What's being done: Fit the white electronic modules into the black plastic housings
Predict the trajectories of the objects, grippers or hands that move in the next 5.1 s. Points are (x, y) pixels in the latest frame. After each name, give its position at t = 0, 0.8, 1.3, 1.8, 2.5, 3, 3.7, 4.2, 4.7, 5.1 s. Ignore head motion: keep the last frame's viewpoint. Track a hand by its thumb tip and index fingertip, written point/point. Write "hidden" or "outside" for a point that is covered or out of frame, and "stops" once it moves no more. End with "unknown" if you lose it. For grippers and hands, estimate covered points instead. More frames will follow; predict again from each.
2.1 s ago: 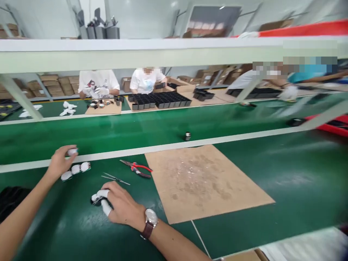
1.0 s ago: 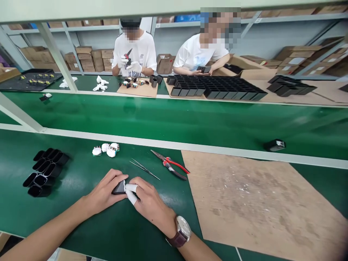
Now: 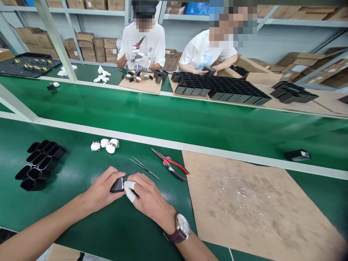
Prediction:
black plastic housing: (118, 186) (109, 178) (109, 184) (110, 180) (114, 187) (116, 179) (115, 182) (115, 188) (113, 187) (110, 186)
white electronic module: (122, 183) (110, 176) (111, 182) (116, 177) (120, 184) (125, 181) (122, 183) (122, 185) (120, 186) (119, 183)
metal tweezers: (145, 167) (122, 182) (122, 184) (142, 170) (150, 170) stops
left hand: (124, 189)/(126, 174) (123, 183)/(117, 166) (123, 185)/(117, 167) (122, 182)/(121, 169) (121, 195)/(126, 168) (119, 188)/(123, 166) (120, 187)/(124, 167) (120, 192)/(126, 168) (118, 189)/(125, 169) (117, 187)/(121, 167)
right hand: (130, 185)/(126, 187) (134, 186)/(127, 183) (131, 190)/(124, 185) (150, 173)/(142, 170) (127, 192)/(118, 181) (136, 188)/(129, 177) (132, 191)/(124, 182) (127, 194)/(118, 185) (127, 192)/(117, 185) (124, 192)/(123, 189)

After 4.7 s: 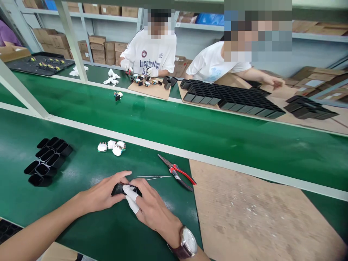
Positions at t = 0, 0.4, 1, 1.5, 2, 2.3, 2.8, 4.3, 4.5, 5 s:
black plastic housing: (119, 190) (120, 189) (129, 188) (122, 188) (134, 193) (141, 196) (137, 192) (123, 127) (112, 121) (115, 125)
white electronic module: (126, 189) (134, 189) (141, 190) (137, 188) (143, 193) (144, 193) (145, 192) hidden hidden (114, 122)
metal tweezers: (154, 177) (154, 177) (154, 177) (154, 177) (154, 177) (154, 177) (154, 177) (154, 167) (154, 167) (156, 172)
left hand: (123, 193)/(132, 172) (123, 190)/(128, 170) (122, 189)/(125, 166) (123, 191)/(131, 171) (121, 190)/(128, 172) (120, 189)/(125, 171) (124, 196)/(131, 179) (119, 128)/(114, 127) (113, 117)/(110, 115) (68, 145)/(65, 139)
right hand: (133, 196)/(123, 188) (129, 196)/(128, 192) (130, 193)/(128, 189) (134, 196)/(130, 191) (129, 195)/(127, 195) (131, 194)/(126, 195) (143, 187)/(143, 174) (159, 175)/(151, 168) (160, 176)/(151, 170) (140, 172)/(136, 163)

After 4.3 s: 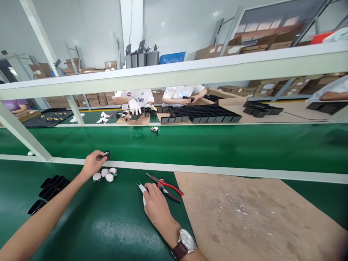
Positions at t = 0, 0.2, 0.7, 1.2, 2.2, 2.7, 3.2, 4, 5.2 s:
black plastic housing: (107, 156) (102, 152) (237, 159) stops
white electronic module: (109, 177) (109, 177) (109, 177) (116, 184) (123, 199) (125, 196) (119, 205) (120, 207) (118, 209)
black plastic housing: hidden hidden (56, 183) (65, 186) (114, 199) (110, 211) (110, 204) (112, 207) (112, 210)
left hand: (109, 157)/(106, 157) (104, 150)/(103, 149) (68, 179)/(65, 175) (68, 190)/(67, 195) (116, 210)/(116, 186) (116, 224)/(121, 201) (117, 212)/(120, 195) (118, 215)/(121, 197) (119, 218)/(123, 200)
right hand: (150, 194)/(142, 189) (151, 195)/(142, 191) (130, 194)/(125, 185) (118, 186)/(113, 179) (130, 203)/(124, 192) (132, 202)/(126, 191) (126, 212)/(119, 199) (126, 213)/(120, 207) (123, 216)/(121, 212)

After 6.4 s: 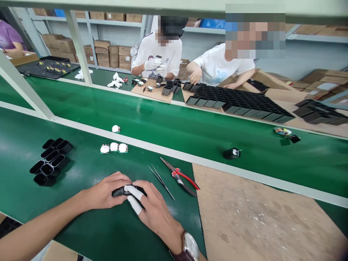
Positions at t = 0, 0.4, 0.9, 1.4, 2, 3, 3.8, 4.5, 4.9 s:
white electronic module: (126, 190) (134, 189) (140, 189) hidden hidden (179, 137) stops
black plastic housing: (120, 191) (129, 189) (134, 189) (137, 180) (125, 121) (177, 140) stops
white electronic module: (116, 128) (116, 128) (116, 128) (116, 128) (116, 128) (146, 188) (152, 190) (159, 186) (153, 188)
black plastic housing: hidden (40, 182) (40, 182) (40, 182) (40, 182) (40, 182) (40, 182) (46, 184) (107, 182)
left hand: (126, 195)/(135, 187) (126, 199)/(129, 186) (122, 191)/(130, 192) (123, 167)/(121, 169) (127, 123)/(126, 120) (103, 167)/(103, 149) (15, 139)/(49, 134) (61, 175)/(53, 173) (106, 186)/(110, 178)
right hand: (137, 195)/(130, 188) (152, 180)/(151, 171) (149, 180)/(146, 172) (162, 178)/(156, 166) (167, 175)/(160, 165) (144, 184)/(139, 174) (145, 182)/(143, 171) (148, 179)/(149, 170) (146, 181)/(147, 167)

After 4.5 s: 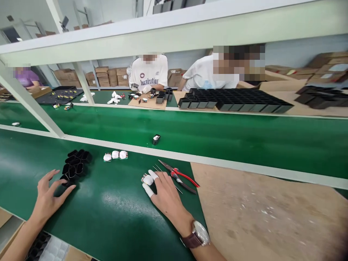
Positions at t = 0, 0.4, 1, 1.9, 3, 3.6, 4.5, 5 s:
white electronic module: (147, 180) (145, 180) (143, 178) (136, 182) (134, 182) (130, 181) (132, 185) (136, 187)
black plastic housing: (60, 190) (107, 183) (128, 176) (126, 182) (127, 184) (126, 184) (126, 188) (129, 189)
left hand: (71, 185)/(65, 183) (109, 190)/(112, 182) (134, 188)/(134, 165) (131, 190)/(137, 175) (135, 195)/(138, 178) (133, 195)/(140, 180) (134, 198)/(141, 189) (133, 198)/(140, 187)
right hand: (148, 182)/(148, 174) (147, 185)/(145, 171) (150, 184)/(146, 173) (145, 192)/(140, 179) (142, 192)/(137, 184) (137, 195)/(134, 186) (140, 196)/(134, 189) (140, 199)/(140, 184)

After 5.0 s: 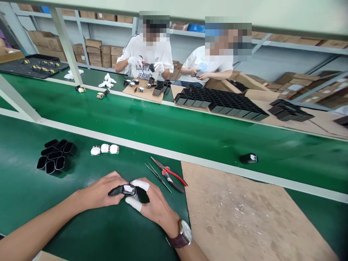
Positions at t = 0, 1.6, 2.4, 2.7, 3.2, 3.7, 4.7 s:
white electronic module: (129, 190) (116, 118) (117, 124) stops
black plastic housing: (120, 191) (113, 121) (117, 127) stops
white electronic module: outside outside (83, 133) (108, 142) (127, 193) (138, 197) (138, 197)
black plastic housing: hidden hidden (54, 176) (54, 176) (54, 176) (66, 170) (120, 184)
left hand: (122, 195)/(130, 185) (113, 123)/(111, 121) unknown
right hand: (130, 197)/(132, 183) (143, 189)/(131, 185) (134, 184)/(126, 176) (136, 183)/(129, 175) (126, 188)/(123, 178) (130, 186)/(130, 172) (135, 189)/(132, 173)

